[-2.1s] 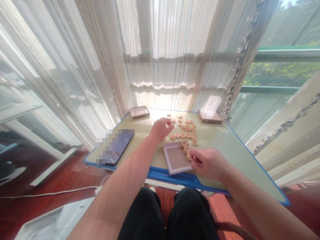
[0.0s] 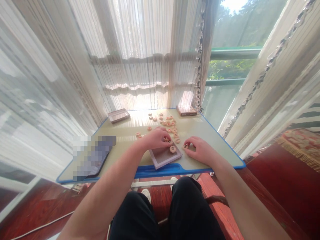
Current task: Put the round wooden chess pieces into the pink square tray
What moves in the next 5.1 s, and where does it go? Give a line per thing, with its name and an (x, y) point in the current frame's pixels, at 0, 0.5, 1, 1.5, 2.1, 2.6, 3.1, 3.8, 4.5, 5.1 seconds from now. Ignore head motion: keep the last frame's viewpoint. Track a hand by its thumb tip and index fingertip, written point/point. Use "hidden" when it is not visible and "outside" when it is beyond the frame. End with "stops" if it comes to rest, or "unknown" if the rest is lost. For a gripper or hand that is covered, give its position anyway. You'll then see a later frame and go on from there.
pink square tray: (165, 153) (165, 153) (165, 152) (161, 147) stops
left hand: (172, 145)/(171, 142) (172, 145)/(171, 143) (160, 142)/(162, 137) (160, 135)/(161, 134) (169, 143)/(169, 134) (170, 147)/(170, 135) (169, 141)/(168, 135) (155, 128)/(158, 128) (140, 126)/(145, 119) (147, 126)/(148, 124)
right hand: (186, 149)/(185, 147) (186, 148)/(185, 147) (188, 150)/(185, 144) (187, 151)/(184, 147) (186, 150)/(185, 148) (187, 150)/(185, 147) (186, 150)/(184, 147) (186, 148)/(185, 146) (186, 146)/(185, 143) (179, 128)/(178, 126)

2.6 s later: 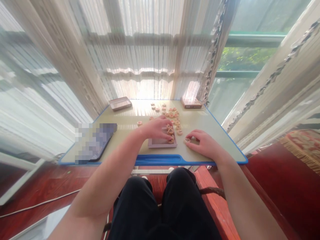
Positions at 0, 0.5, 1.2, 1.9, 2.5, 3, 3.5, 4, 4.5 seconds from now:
round wooden chess piece: hidden hidden hidden hidden hidden (177, 111) (177, 111) (182, 116) (168, 112)
left hand: (171, 139)/(172, 127) (171, 132)/(170, 127) (157, 119)/(160, 119) (142, 116)/(147, 110) (148, 116)/(150, 114) (150, 115)/(152, 116) (150, 115)/(150, 116) (150, 114)/(150, 116) (168, 118)/(166, 110)
right hand: (188, 143)/(186, 140) (188, 143)/(186, 140) (188, 141)/(186, 139) (187, 139)/(187, 136) (182, 121)/(180, 118) (183, 115)/(181, 108) (183, 116)/(178, 111) (181, 116)/(180, 115) (170, 112)/(169, 109)

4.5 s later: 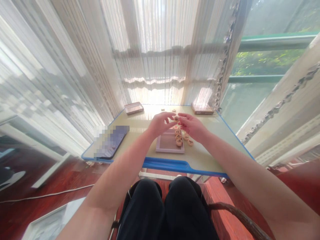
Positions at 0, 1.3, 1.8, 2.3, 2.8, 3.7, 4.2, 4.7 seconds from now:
round wooden chess piece: (177, 118) (176, 118) (168, 137) (172, 146) (178, 148) stops
left hand: (177, 124)/(176, 116) (177, 122)/(176, 116) (167, 139)/(170, 138) (171, 148)/(174, 148) (175, 148)/(174, 147) (174, 145)/(171, 146) (173, 146)/(169, 146) (171, 142)/(170, 144)
right hand: (179, 117)/(178, 115) (180, 117)/(181, 118) (183, 127)/(181, 128) (185, 128)/(182, 129) (184, 126)/(181, 128) (181, 145)/(177, 144) stops

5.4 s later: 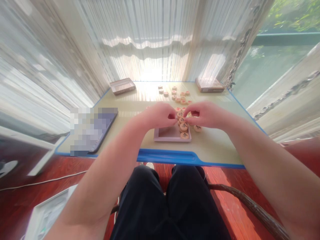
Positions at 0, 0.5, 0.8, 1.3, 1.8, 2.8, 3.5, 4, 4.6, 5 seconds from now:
round wooden chess piece: (198, 128) (198, 128) (198, 128) (198, 128) (198, 128) (198, 128) (198, 128) (199, 126) (197, 128) (187, 129)
left hand: (174, 121)/(171, 124) (179, 121)/(172, 124) (176, 121)/(171, 124) (178, 121)/(170, 124) (178, 118)/(171, 122) (177, 117)/(174, 121) (175, 117)/(174, 121) (172, 113)/(170, 112) (171, 107)/(169, 103) (175, 108)/(173, 106)
right hand: (187, 119)/(186, 119) (185, 121)/(187, 121) (186, 120)/(186, 120) (186, 120)/(186, 119) (187, 121)/(187, 120) (188, 117)/(182, 117) (194, 119)/(195, 120) (201, 132)/(200, 125) (200, 132)/(202, 129) (190, 132)/(192, 130)

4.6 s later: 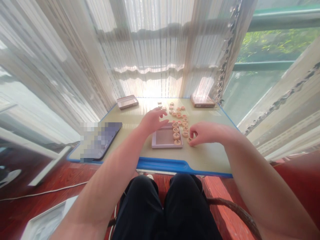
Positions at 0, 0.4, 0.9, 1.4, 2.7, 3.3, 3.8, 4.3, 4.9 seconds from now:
round wooden chess piece: (190, 140) (180, 140) (179, 141) stops
round wooden chess piece: (185, 134) hidden hidden hidden (188, 131) (188, 128) (188, 129) (183, 123) (167, 118)
left hand: (167, 121)/(166, 117) (170, 122)/(169, 120) (175, 126)/(170, 127) (175, 128)/(170, 129) (166, 120)/(162, 125) (166, 120)/(161, 125) (166, 119)/(161, 125) (179, 125)/(178, 126) (168, 120)/(165, 122)
right hand: (192, 144)/(194, 140) (182, 143)/(184, 141) (179, 143)/(182, 140) (180, 143)/(181, 140) (187, 133)/(183, 133) (188, 136)/(189, 133) (188, 135)/(193, 135) (180, 129)/(181, 123) (185, 115)/(186, 115)

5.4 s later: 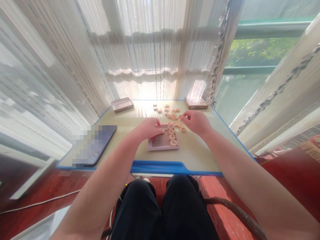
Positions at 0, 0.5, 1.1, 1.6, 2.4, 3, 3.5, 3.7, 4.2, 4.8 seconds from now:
left hand: (161, 132)/(161, 130) (165, 130)/(161, 132) (166, 129)/(162, 132) (164, 129)/(163, 130) (145, 123)/(150, 120) (150, 117)/(151, 119) (150, 116)/(151, 119) (150, 116)/(151, 119) (165, 112)/(167, 115) (168, 116)/(168, 117)
right hand: (181, 116)/(183, 120) (174, 120)/(170, 126) (174, 121)/(172, 128) (184, 119)/(179, 120) (182, 120)/(178, 120) (165, 113)/(168, 111) (167, 115)/(167, 111) (167, 115)/(167, 113) (168, 116)/(163, 113) (168, 119)/(167, 116)

